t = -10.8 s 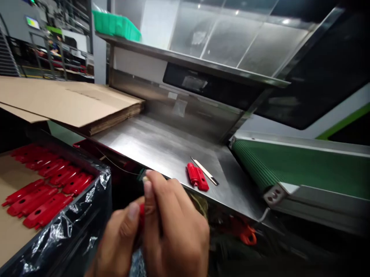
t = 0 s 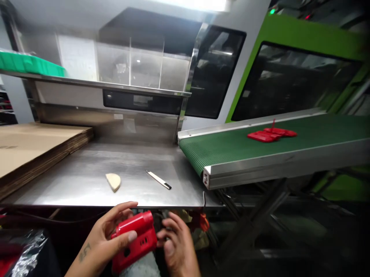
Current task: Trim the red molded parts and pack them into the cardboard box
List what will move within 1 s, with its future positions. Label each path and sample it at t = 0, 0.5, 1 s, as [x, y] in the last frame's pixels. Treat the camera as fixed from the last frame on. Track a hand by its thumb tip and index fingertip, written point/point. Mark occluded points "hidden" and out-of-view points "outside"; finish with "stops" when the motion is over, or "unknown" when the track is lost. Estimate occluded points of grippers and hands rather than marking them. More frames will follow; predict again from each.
red molded plastic part: [134, 240] [116, 244] [120, 252]
left hand: [137, 229]/[134, 204] [92, 231]/[101, 221] [97, 230]/[107, 219]
right hand: [176, 242]/[176, 222] [102, 265]/[113, 243] [104, 265]/[110, 251]

